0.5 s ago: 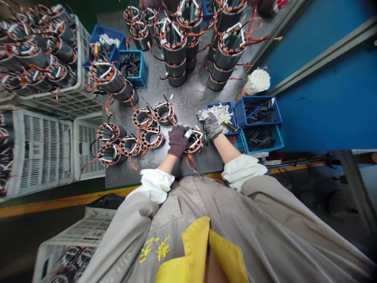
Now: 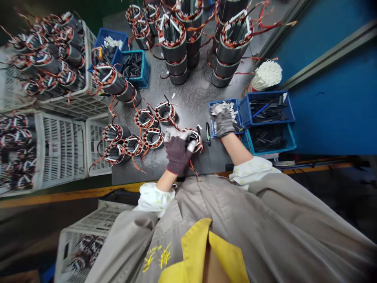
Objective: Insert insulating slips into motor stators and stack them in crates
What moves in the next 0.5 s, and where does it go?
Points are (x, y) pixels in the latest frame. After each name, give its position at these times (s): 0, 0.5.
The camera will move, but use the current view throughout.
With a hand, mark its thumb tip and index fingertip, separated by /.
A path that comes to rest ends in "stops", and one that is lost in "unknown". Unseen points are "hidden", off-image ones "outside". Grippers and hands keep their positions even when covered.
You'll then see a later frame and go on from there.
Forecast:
copper-wound motor stator: (191, 141) (195, 115)
left hand: (194, 141)/(192, 131) (200, 127)/(194, 122)
right hand: (201, 105)/(198, 108) (223, 138)/(217, 137)

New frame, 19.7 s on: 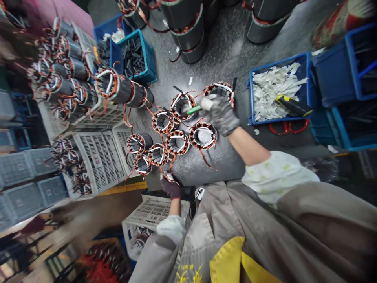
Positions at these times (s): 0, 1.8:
green and black pen-like tool: (195, 110) outside
right hand: (192, 100)/(196, 106) (363, 112)/(335, 109)

